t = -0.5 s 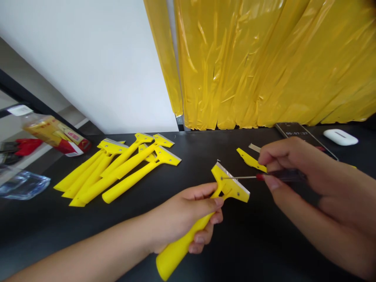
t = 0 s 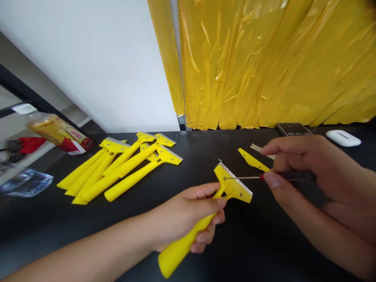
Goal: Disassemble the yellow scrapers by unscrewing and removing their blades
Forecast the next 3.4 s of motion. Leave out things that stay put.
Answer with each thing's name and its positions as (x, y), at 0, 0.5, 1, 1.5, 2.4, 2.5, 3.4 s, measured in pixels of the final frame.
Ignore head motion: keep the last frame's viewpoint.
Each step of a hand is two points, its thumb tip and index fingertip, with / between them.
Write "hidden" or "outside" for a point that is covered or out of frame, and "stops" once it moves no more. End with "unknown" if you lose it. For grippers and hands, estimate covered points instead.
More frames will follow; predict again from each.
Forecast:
red and black screwdriver: hidden (267, 184) (266, 183) (285, 149) (269, 155) hidden hidden
yellow scraper: (204, 219) (204, 218) (203, 217) (195, 201) (202, 187) (203, 181) (199, 183)
yellow clamp plate with blade: (234, 181) (233, 180) (232, 180) (219, 163) (249, 157) (265, 151) (259, 154)
left hand: (230, 199)/(226, 205) (229, 197)/(227, 201) (228, 196)/(223, 202) (211, 186)/(215, 195) (202, 192)/(211, 172) (198, 194)/(220, 172) (196, 196)/(222, 181)

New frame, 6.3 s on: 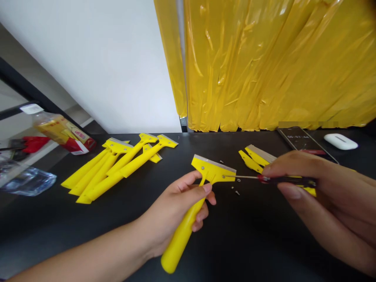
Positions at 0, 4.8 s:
yellow scraper: (194, 211) (207, 223)
left hand: (215, 185)/(208, 188) (231, 204)/(233, 209)

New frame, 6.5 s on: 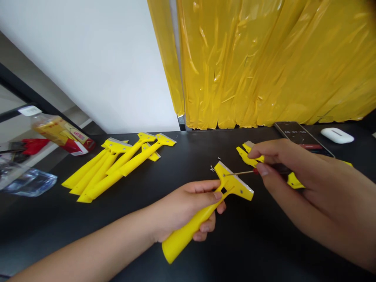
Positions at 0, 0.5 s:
yellow scraper: (204, 214) (198, 185)
left hand: (229, 193)/(229, 198) (210, 183)/(216, 171)
right hand: (262, 173)/(249, 159) (249, 167)/(250, 173)

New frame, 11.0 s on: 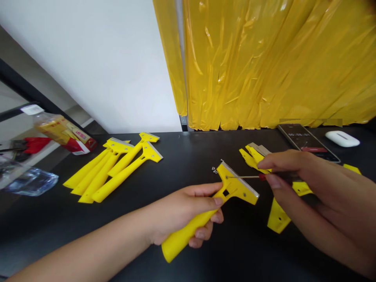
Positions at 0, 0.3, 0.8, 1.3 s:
yellow scraper: (204, 216) (204, 216) (203, 216) (203, 186)
left hand: (226, 199)/(229, 188) (226, 201)/(231, 189) (228, 199)/(232, 190) (204, 189)/(223, 170)

